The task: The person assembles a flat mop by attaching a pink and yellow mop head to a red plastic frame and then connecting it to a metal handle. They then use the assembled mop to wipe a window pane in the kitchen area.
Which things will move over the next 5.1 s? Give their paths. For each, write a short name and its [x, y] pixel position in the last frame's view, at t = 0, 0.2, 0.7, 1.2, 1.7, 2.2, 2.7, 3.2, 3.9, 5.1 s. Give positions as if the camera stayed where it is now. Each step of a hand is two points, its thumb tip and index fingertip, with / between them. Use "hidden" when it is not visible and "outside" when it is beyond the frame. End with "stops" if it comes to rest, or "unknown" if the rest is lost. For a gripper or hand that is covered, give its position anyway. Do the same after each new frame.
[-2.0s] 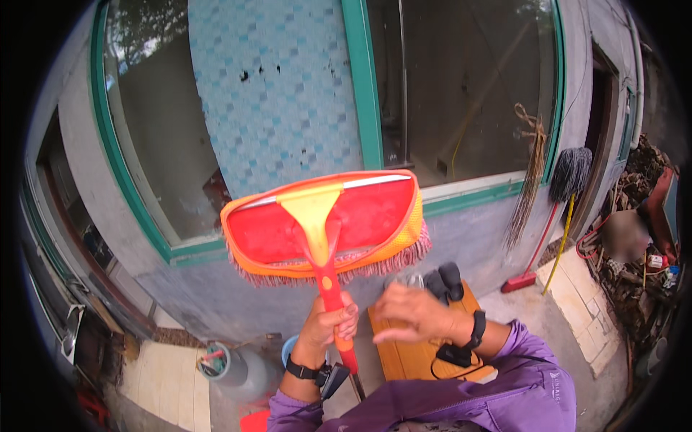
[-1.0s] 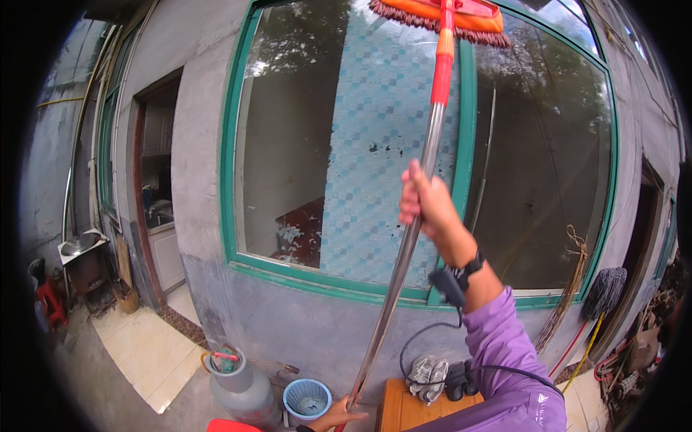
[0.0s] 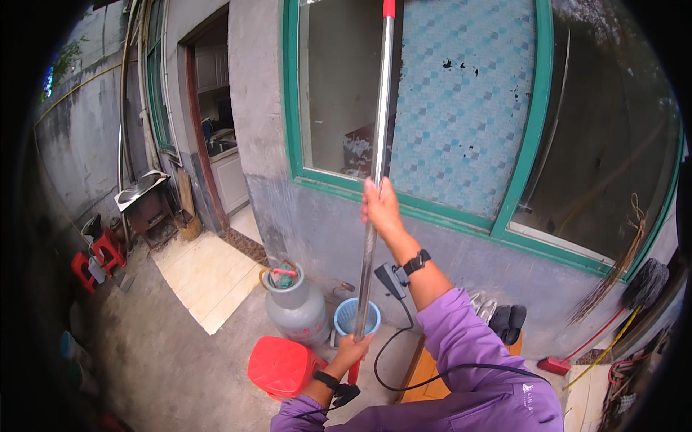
long-handled mop with red and orange head: [381, 135] [337, 199] [275, 296] [247, 148] [245, 176] [206, 277] [164, 314] [145, 288] [136, 248] [172, 214]
left hand: [371, 336]/[364, 347] [307, 387]/[299, 395] outside [214, 315]/[209, 321] [204, 320]/[200, 323] [150, 346]/[148, 345] [131, 347]/[128, 346] [92, 313]/[91, 310] [75, 256]/[75, 261] [156, 188]/[158, 185]
right hand: [364, 182]/[367, 189] [303, 265]/[308, 266] [239, 344]/[244, 346] [216, 179]/[224, 185] [215, 200]/[220, 204] [196, 278]/[199, 284] [185, 290]/[181, 298] [194, 271]/[191, 275] [164, 242]/[162, 242] [190, 227]/[185, 228]

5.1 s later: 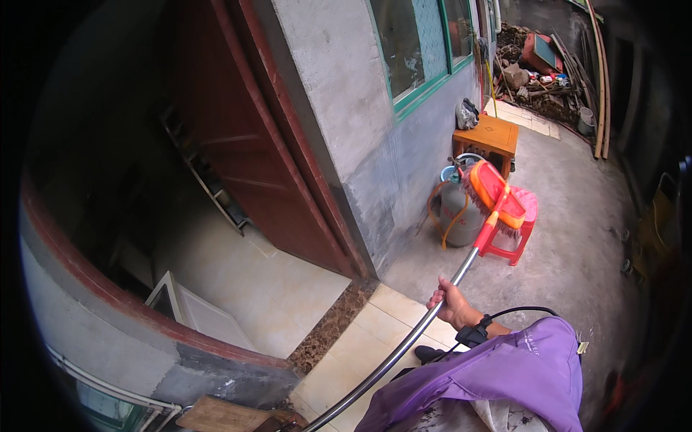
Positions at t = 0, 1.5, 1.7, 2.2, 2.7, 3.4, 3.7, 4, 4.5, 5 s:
long-handled mop with red and orange head: [402, 349] [273, 333] [268, 347] [288, 377] [282, 359] [233, 310] [222, 290] [205, 284] [177, 262] [147, 254]
left hand: outside [317, 387]/[290, 377] [285, 355]/[280, 359] [294, 364]/[297, 374] [283, 346]/[286, 353] [234, 298]/[235, 301] [220, 280]/[223, 284] [202, 274]/[205, 279] [176, 256]/[177, 263] [146, 251]/[149, 256]
right hand: [439, 277]/[441, 288] [233, 291]/[233, 300] [253, 340]/[253, 342] [298, 249]/[300, 251] [233, 231]/[231, 231] [210, 218]/[211, 216] [190, 224]/[190, 225] [176, 226]/[177, 228] [162, 236]/[163, 238] [138, 255]/[138, 262]

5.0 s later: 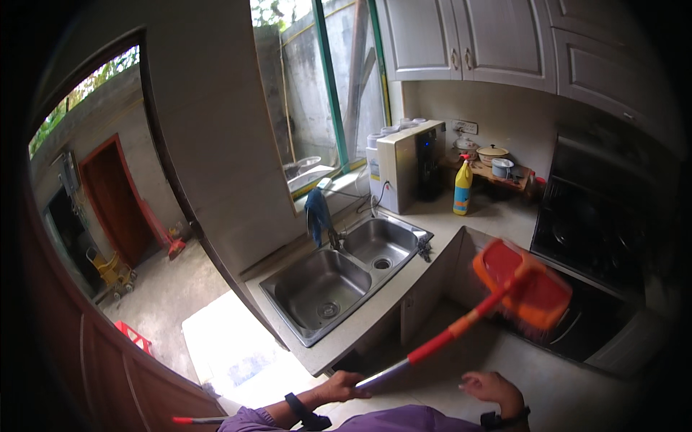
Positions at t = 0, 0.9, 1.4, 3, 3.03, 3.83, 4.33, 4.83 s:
long-handled mop with red and orange head: [357, 386] [378, 201] [359, 108] [317, 152] [318, 155] [336, 243] [316, 122] [310, 106]
left hand: [370, 393]/[365, 388] [385, 120]/[381, 129] [388, 258]/[370, 244] [372, 298]/[371, 306] [374, 301]/[373, 308] [409, 367]/[407, 374] [370, 256]/[370, 265] [344, 229]/[353, 241]
right hand: [461, 389]/[466, 377] [392, 296]/[376, 292] [363, 126]/[355, 138] [324, 172]/[317, 187] [325, 174]/[318, 189] [363, 300]/[366, 310] [315, 133]/[320, 146] [304, 109]/[303, 119]

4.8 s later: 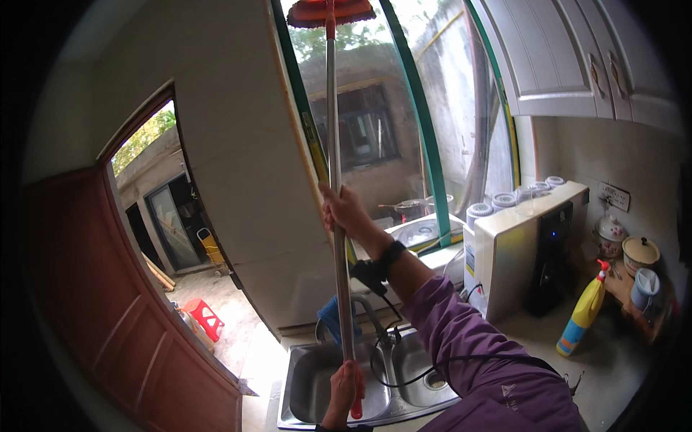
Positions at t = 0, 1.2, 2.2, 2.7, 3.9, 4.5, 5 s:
long-handled mop with red and orange head: [334, 178] [366, 338] [437, 148] [425, 272] [426, 263] [388, 327] [366, 334]
left hand: [345, 362]/[358, 376] outside [416, 321]/[420, 332] outside [347, 410]/[341, 415] outside outside
right hand: [320, 184]/[325, 198] [322, 428]/[324, 427] [427, 155]/[429, 157] [399, 317]/[397, 321] [402, 287]/[405, 290] [338, 368]/[338, 370] [305, 403]/[309, 405]

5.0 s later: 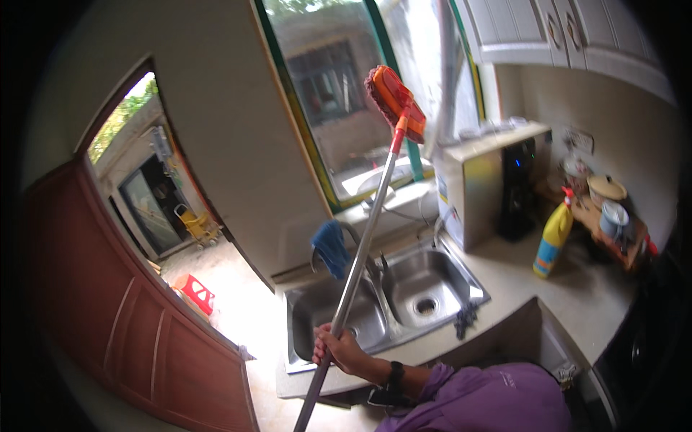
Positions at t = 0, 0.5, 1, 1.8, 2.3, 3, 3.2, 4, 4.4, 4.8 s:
long-handled mop with red and orange head: [360, 257] [307, 119] [322, 168] [298, 325] [195, 322] [65, 349] hidden hidden hidden hidden
left hand: outside [330, 309]/[342, 315] [346, 325]/[358, 328] outside outside outside unknown
right hand: [316, 328]/[319, 331] [294, 146]/[300, 150] [307, 182]/[307, 174] [268, 381]/[273, 384] [194, 421]/[194, 424] unknown

